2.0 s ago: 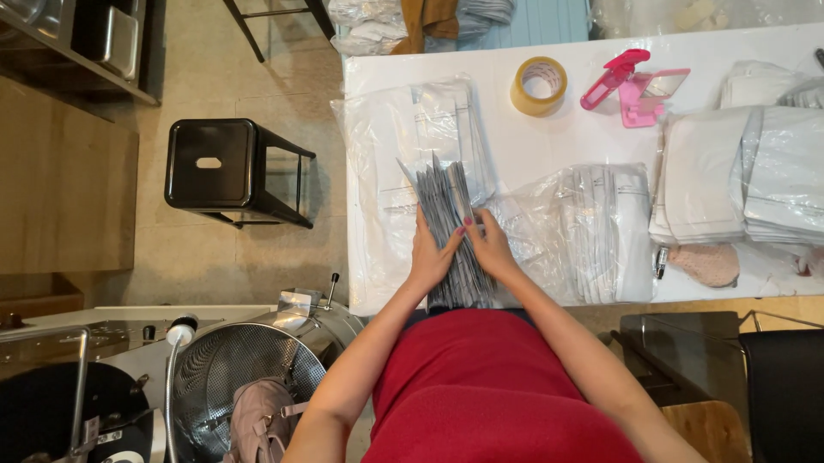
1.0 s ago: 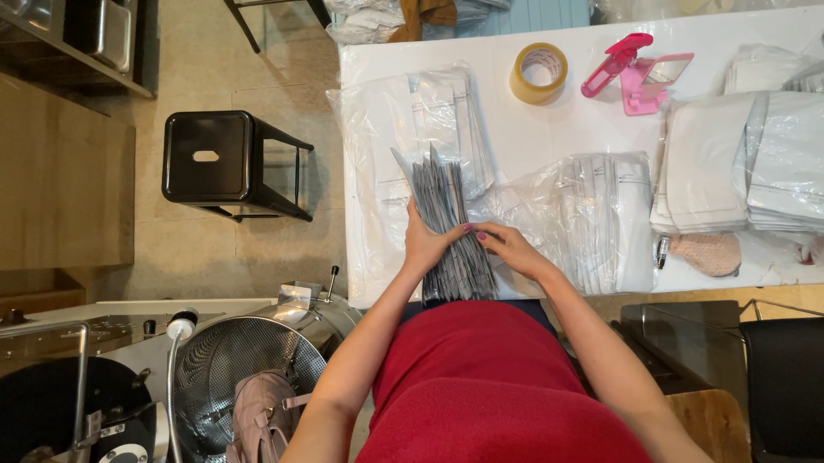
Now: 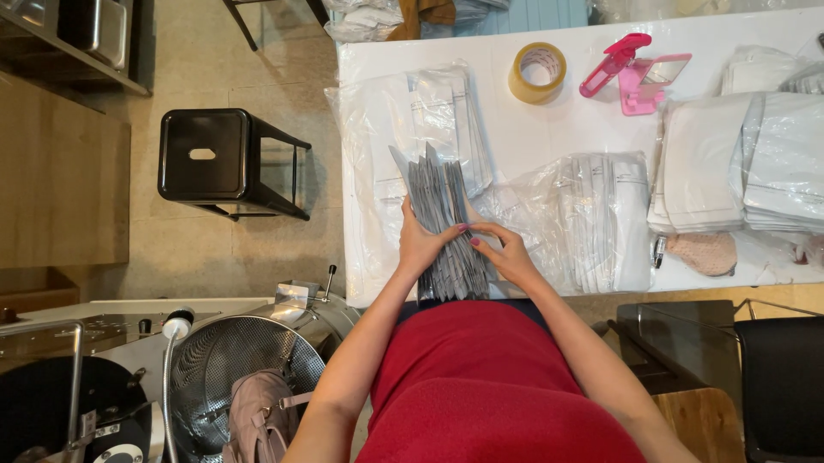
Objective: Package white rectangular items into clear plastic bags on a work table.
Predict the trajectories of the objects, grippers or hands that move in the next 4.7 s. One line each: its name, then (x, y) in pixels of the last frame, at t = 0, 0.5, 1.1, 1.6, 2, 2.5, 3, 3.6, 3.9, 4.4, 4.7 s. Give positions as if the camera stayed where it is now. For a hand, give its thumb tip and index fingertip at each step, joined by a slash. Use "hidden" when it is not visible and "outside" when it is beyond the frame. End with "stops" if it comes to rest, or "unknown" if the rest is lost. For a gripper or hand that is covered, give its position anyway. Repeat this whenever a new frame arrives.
right hand: (470, 240)/(469, 227) (500, 230)/(492, 215) (469, 240)/(468, 222) (478, 233)/(467, 218) (471, 238)/(472, 214) (493, 228)/(476, 211) (468, 240)/(469, 217) (465, 244)/(468, 216) (468, 241)/(466, 218) stops

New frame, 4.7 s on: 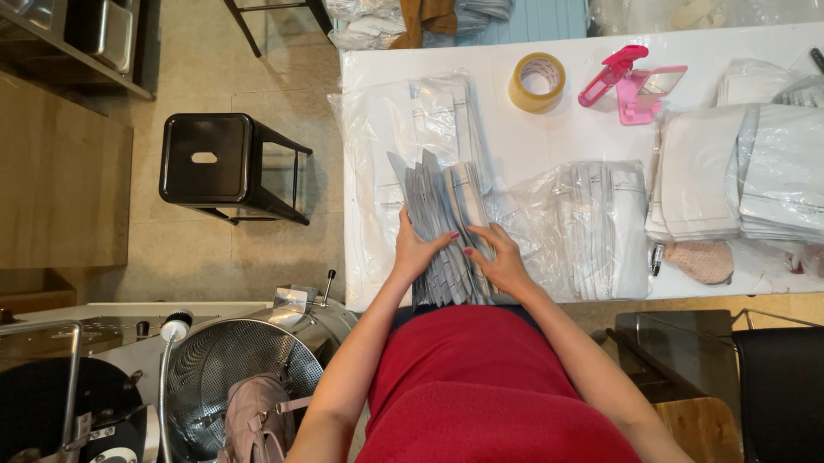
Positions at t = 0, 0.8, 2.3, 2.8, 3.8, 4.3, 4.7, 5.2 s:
thin bundle of white paper pouches: (472, 224) (472, 224) (473, 224) (472, 224) (572, 75) (571, 97) stops
right hand: (465, 249)/(467, 229) (466, 243)/(463, 228) (472, 244)/(463, 227) (459, 257)/(463, 233) (568, 98)/(575, 94) (575, 98)/(588, 89) (518, 154)/(538, 137) (454, 244)/(460, 212)

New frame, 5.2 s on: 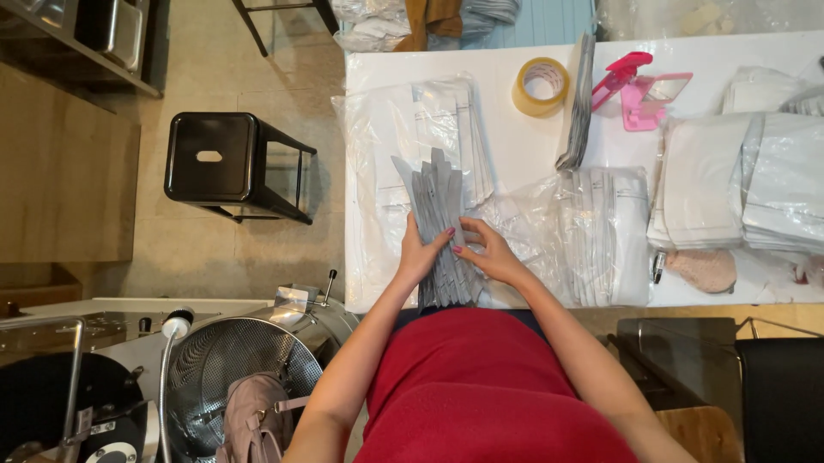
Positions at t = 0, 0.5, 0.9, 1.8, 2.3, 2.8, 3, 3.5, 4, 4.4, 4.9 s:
right hand: (454, 249)/(461, 217) (481, 237)/(468, 216) (476, 240)/(461, 230) (450, 256)/(455, 231) (474, 246)/(459, 231) (451, 254)/(456, 233) (457, 251)/(459, 233) (464, 245)/(457, 224) (457, 253)/(448, 235) (447, 259)/(449, 236) (452, 254)/(453, 234)

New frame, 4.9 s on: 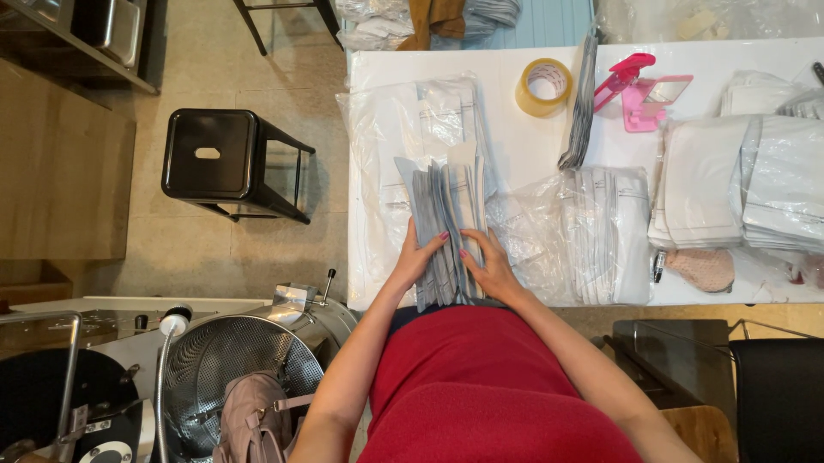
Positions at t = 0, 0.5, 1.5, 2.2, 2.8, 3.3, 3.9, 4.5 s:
bundle of white paper pouches: (467, 220) (466, 220) (462, 220) (516, 184) (685, 73) (638, 103) (635, 99) (634, 123)
left hand: (452, 229)/(431, 206) (453, 231)/(431, 206) (456, 230)/(428, 203) (440, 236)/(420, 204) (435, 234)/(425, 204) (439, 232)/(428, 203) (440, 231)/(431, 206) (459, 231)/(443, 207)
right hand: (459, 251)/(460, 231) (462, 249)/(456, 229) (455, 256)/(463, 225) (518, 179)/(521, 185) (685, 70)/(695, 79) (638, 89)/(657, 89) (632, 103)/(658, 90) (450, 249)/(458, 219)

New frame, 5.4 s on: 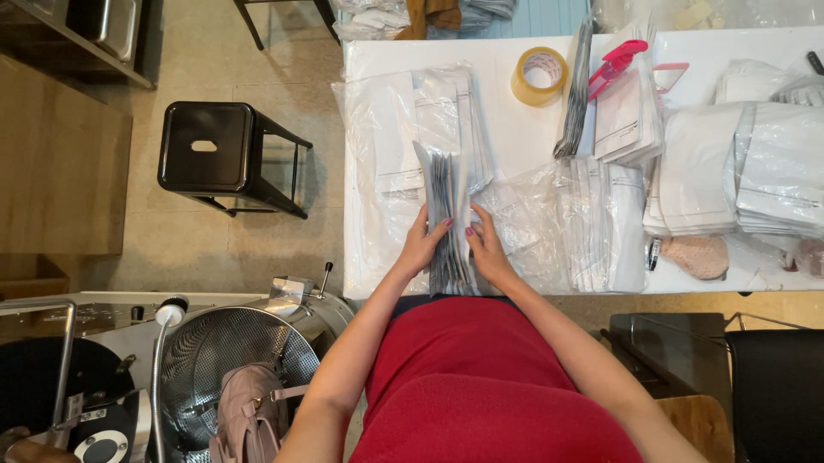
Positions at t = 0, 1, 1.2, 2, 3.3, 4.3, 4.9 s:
stack of white paper pouches: (447, 221) (452, 221) (451, 219) (448, 218) (454, 218) (522, 205) (548, 208)
left hand: (456, 218)/(440, 194) (454, 213)/(438, 194) (455, 214)/(438, 194) (454, 215)/(437, 195) (435, 216)/(436, 203) (414, 254)/(412, 229) (416, 215)/(418, 216)
right hand: (468, 228)/(469, 201) (473, 222)/(472, 196) (461, 228)/(464, 201) (444, 243)/(449, 213) (438, 248)/(451, 208) (527, 207)/(537, 190) (554, 210)/(565, 193)

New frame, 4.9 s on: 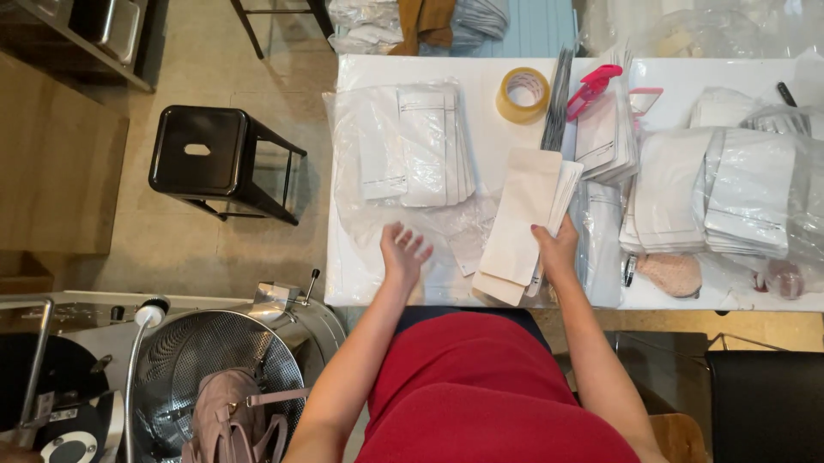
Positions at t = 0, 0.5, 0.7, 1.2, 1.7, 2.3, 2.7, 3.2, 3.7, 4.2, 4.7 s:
stack of white paper pouches: (527, 224) (514, 218) (517, 224) (519, 226) (515, 227) (503, 231) (502, 231) (509, 227) (482, 237) (466, 228) (455, 216)
small bunch of white paper pouches: hidden hidden hidden hidden hidden (419, 141) (414, 182) (393, 250) (444, 219) (423, 211) (411, 206)
left hand: (398, 225)/(401, 226) (448, 248)/(452, 257) (421, 235)/(435, 240) (400, 236)/(406, 247) (439, 228)/(437, 197) (436, 193)/(417, 159) (413, 246)/(409, 214) (353, 291)/(363, 240) (433, 226)/(430, 209) (416, 217)/(412, 194) (410, 212)/(414, 192)
right hand: (532, 225)/(543, 210) (519, 218)/(528, 204) (522, 224)/(532, 207) (523, 224)/(533, 210) (521, 224)/(531, 212) (508, 235)/(516, 224) (507, 236)/(514, 219) (518, 223)/(528, 203) (478, 227)/(489, 192) (454, 215)/(447, 213) (427, 218)/(435, 202)

